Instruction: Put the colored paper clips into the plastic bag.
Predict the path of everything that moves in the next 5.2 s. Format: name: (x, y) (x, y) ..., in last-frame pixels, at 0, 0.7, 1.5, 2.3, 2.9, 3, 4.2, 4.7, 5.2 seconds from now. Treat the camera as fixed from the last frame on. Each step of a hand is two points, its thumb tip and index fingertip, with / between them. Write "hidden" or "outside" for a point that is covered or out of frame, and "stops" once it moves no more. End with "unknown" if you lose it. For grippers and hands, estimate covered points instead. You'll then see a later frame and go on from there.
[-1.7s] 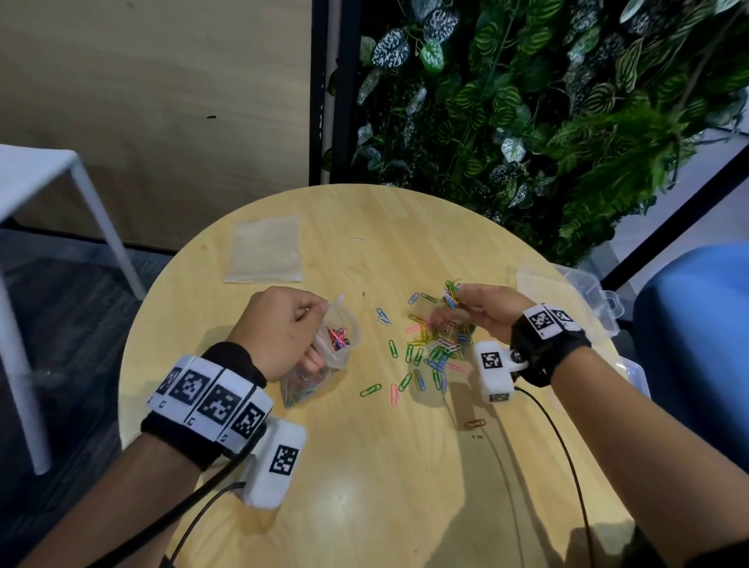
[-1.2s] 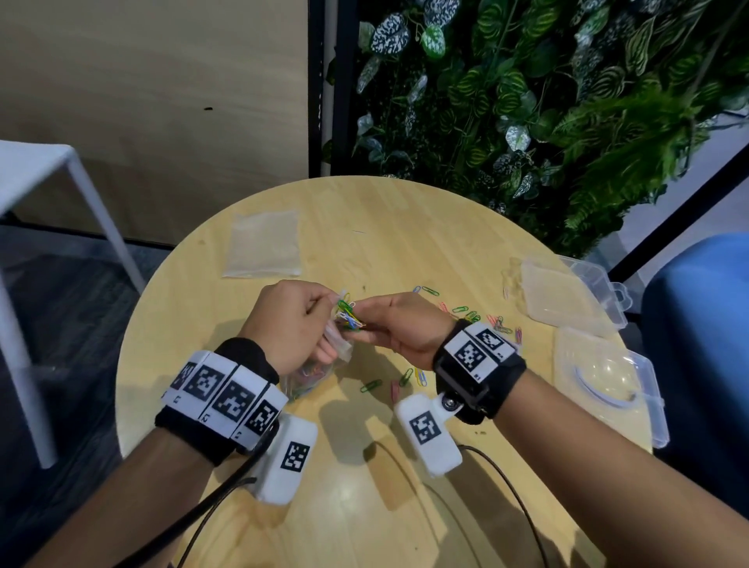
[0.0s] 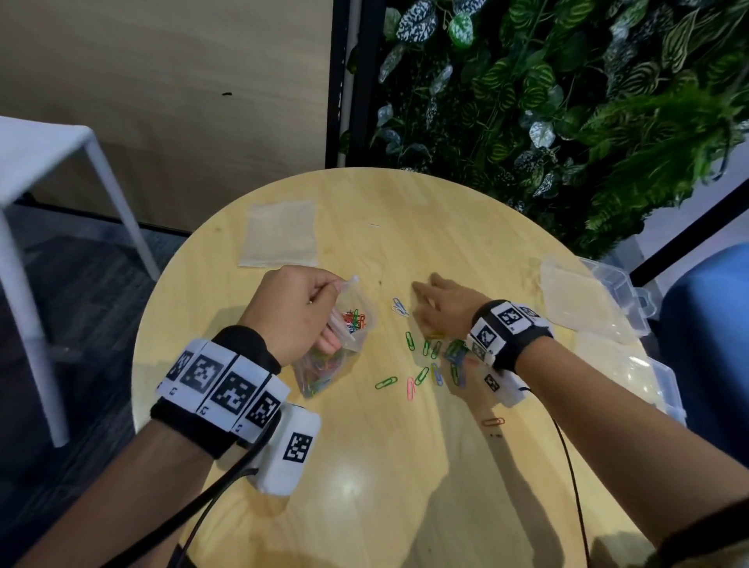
colored paper clips: (435, 355) (435, 355) (435, 355) (437, 349) (447, 368) (447, 368) (438, 357) (429, 356) (454, 368)
left hand: (339, 282)/(352, 291) (341, 290)/(354, 298) (354, 291)/(369, 296) (351, 293)/(364, 302) (351, 293)/(366, 305) (351, 293)/(367, 304) (329, 279)/(342, 291) (332, 287)/(347, 299) (345, 293)/(359, 300)
right hand: (419, 305)/(418, 286) (476, 299)/(476, 295) (389, 306)/(373, 307) (470, 366)/(463, 361) (452, 301)/(442, 300) (414, 302)/(402, 301) (428, 377)/(455, 348) (456, 352)/(447, 353) (434, 296)/(428, 291)

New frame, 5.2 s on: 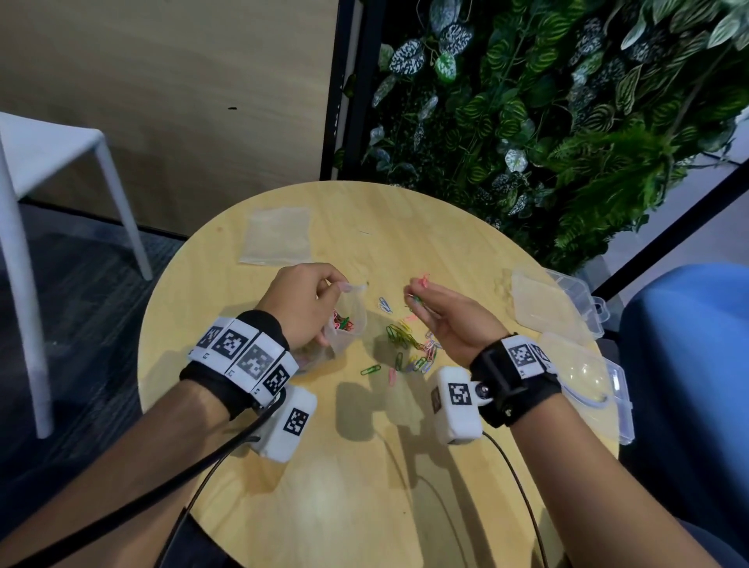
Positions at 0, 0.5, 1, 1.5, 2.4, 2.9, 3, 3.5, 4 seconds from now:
clear zip bag of paper clips: (335, 328) (323, 350) (325, 347) (315, 328) (329, 336) (333, 332) (333, 330) (323, 344) (320, 340)
left hand: (338, 283)/(350, 290) (344, 289)/(354, 299) (336, 284)/(350, 291) (312, 276)/(327, 285) (334, 291)/(346, 300) (338, 290)/(346, 298) (337, 288)/(345, 296) (333, 291)/(345, 300) (332, 284)/(343, 296)
right hand: (415, 289)/(410, 285) (346, 312)/(339, 325) (358, 319)/(337, 324) (413, 302)/(421, 296) (432, 340)/(435, 352) (415, 282)/(404, 278) (383, 288)/(375, 284) (341, 320)/(332, 319) (353, 331)/(340, 353)

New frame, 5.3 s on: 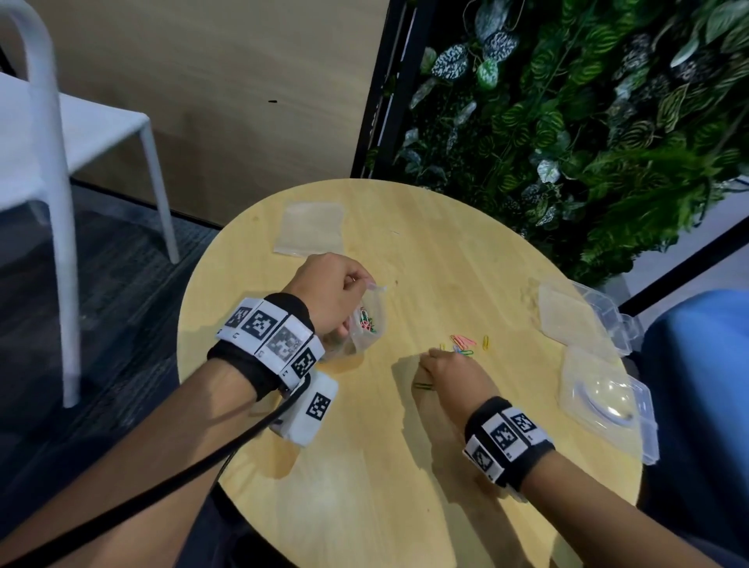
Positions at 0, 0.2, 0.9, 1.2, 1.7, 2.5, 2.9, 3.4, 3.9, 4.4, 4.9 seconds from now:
clear zip bag of paper clips: (358, 326) (360, 325) (367, 331) (359, 337) (329, 310) (316, 328) (350, 333) (387, 351) (393, 362) (390, 346) (389, 348)
colored paper clips: (454, 351) (444, 354) (394, 304) (378, 310) (440, 352) (441, 360) (434, 368) (445, 365) (440, 362) (435, 359) (429, 369)
left hand: (364, 279)/(375, 290) (368, 282)/(376, 292) (372, 284)/(380, 297) (374, 285)/(380, 298) (325, 258)/(338, 266) (330, 275)/(340, 284) (368, 292)/(377, 301) (410, 315)/(412, 323) (425, 310)/(430, 315) (404, 296)/(413, 301) (405, 299)/(414, 304)
right hand: (446, 373)/(423, 364) (449, 364)/(431, 370) (402, 293)/(392, 285) (376, 307)/(376, 306) (415, 278)/(389, 271) (455, 367)/(464, 339) (461, 375)/(454, 382) (462, 342)/(464, 344) (432, 345)/(423, 363) (429, 371)/(450, 350) (437, 399)/(429, 386)

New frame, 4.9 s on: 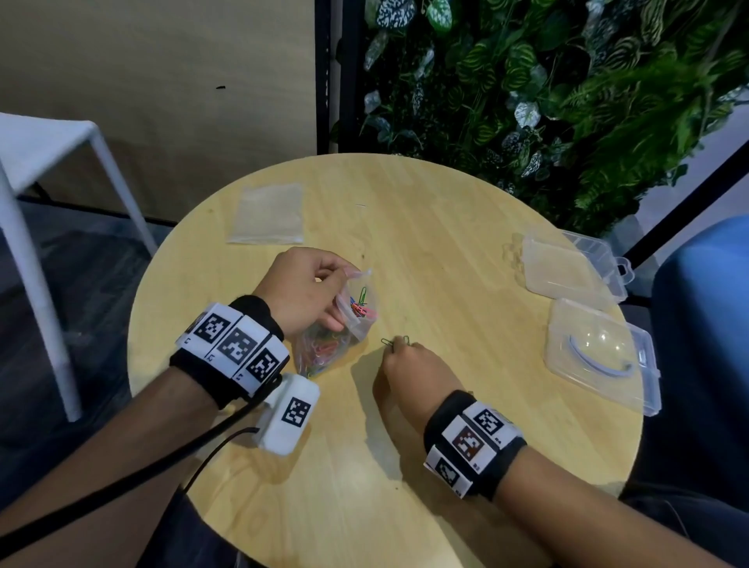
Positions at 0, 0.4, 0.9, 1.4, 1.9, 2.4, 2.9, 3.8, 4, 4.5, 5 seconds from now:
clear zip bag of paper clips: (337, 326) (340, 329) (344, 332) (340, 331) (329, 329) (322, 335) (334, 337) (339, 342) (336, 340) (343, 341) (349, 340)
colored paper clips: (397, 343) (395, 349) (390, 287) (361, 312) (351, 313) (346, 315) (355, 318) (361, 321) (357, 322) (361, 327) (363, 326)
left hand: (347, 271)/(359, 275) (348, 276)/(360, 280) (358, 278)/(368, 284) (350, 272)/(363, 277) (336, 275)/(349, 285) (328, 279)/(337, 291) (342, 284)/(352, 293) (350, 286)/(363, 293) (346, 284)/(360, 292) (367, 288)/(376, 297) (365, 284)/(377, 297)
right hand: (402, 373)/(396, 361) (411, 349)/(406, 348) (393, 290)/(388, 283) (421, 289)/(380, 286) (434, 381)/(398, 360) (411, 373)/(420, 381) (439, 321)/(439, 322) (429, 381)/(437, 377) (426, 392)/(429, 397) (382, 314)/(387, 318) (385, 321)/(373, 288)

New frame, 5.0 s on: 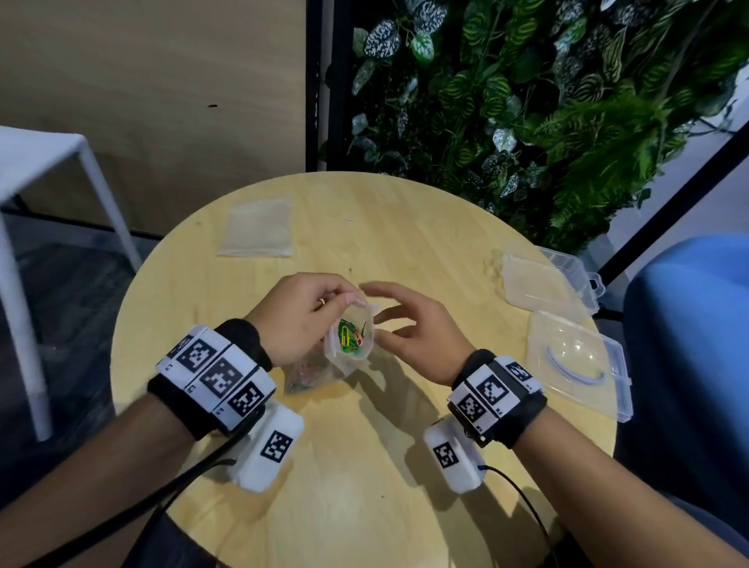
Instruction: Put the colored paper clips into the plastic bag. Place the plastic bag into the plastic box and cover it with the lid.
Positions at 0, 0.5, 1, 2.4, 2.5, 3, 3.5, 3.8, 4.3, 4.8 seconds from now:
clear zip bag of paper clips: (337, 347) (323, 364) (312, 364) (335, 304) stops
empty clear zip bag: (256, 228) (256, 228) (256, 228) (254, 212) (248, 217) (297, 218) (412, 316) (432, 288) (447, 327) (450, 371)
clear plastic box: (549, 282) (549, 282) (549, 282) (530, 260) (506, 259) (446, 331) (442, 380) stops
colored paper clips: (350, 336) (322, 374) (312, 377) (337, 328) stops
left hand: (353, 293)/(365, 305) (344, 301)/(359, 298) (348, 313)/(349, 315) (263, 255)/(257, 248) (259, 256)/(252, 249) (287, 248)/(305, 220) (371, 336)/(412, 300) (396, 304)/(412, 248) (416, 327)/(423, 330) (422, 357)/(443, 322)
right hand: (372, 330)/(360, 297) (355, 314)/(353, 338) (346, 321)/(335, 335) (484, 278)/(487, 258) (477, 277)/(468, 251) (413, 355)/(400, 318) (422, 345)/(453, 256) (439, 292)/(452, 302) (453, 343)/(449, 333) (548, 354)/(598, 349)

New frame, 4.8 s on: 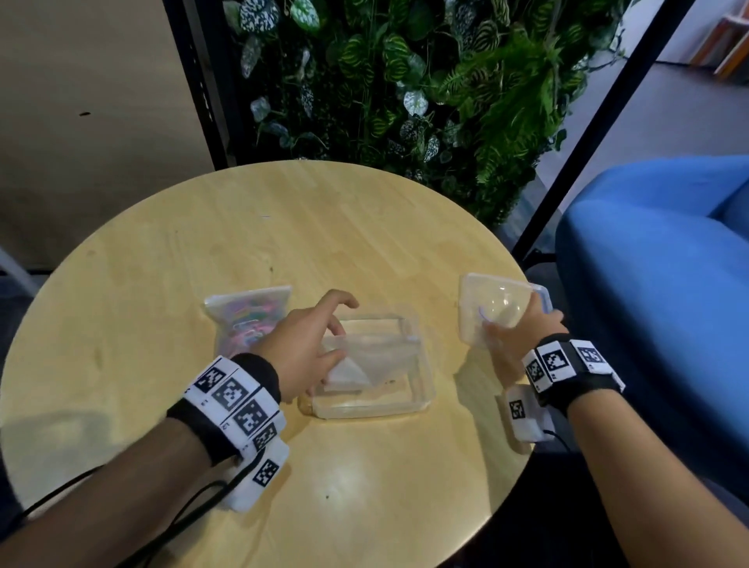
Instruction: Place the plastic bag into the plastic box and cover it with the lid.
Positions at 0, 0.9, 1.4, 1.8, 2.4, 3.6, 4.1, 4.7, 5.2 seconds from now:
clear plastic box: (370, 367) (370, 367) (363, 375) (383, 377) (384, 383) (346, 372) (351, 370) (352, 375) (351, 377)
clear lid with blue handle: (503, 309) (369, 337) (366, 346) (385, 339) (386, 356) (340, 344) (346, 348) (346, 354) (346, 356)
left hand: (345, 349)/(359, 309) (289, 329)/(299, 326) (355, 424)/(321, 306) (355, 384)/(317, 294) (356, 409)/(342, 340) (297, 355)/(283, 347) (300, 355)/(292, 359) (301, 367)/(289, 363) (300, 364)/(290, 358)
right hand: (478, 315)/(525, 298) (406, 322)/(421, 294) (395, 332)/(416, 292) (423, 322)/(433, 289) (432, 357)/(435, 323) (397, 347)/(408, 333) (395, 342)/(393, 313) (402, 345)/(403, 327) (400, 346)/(406, 343)

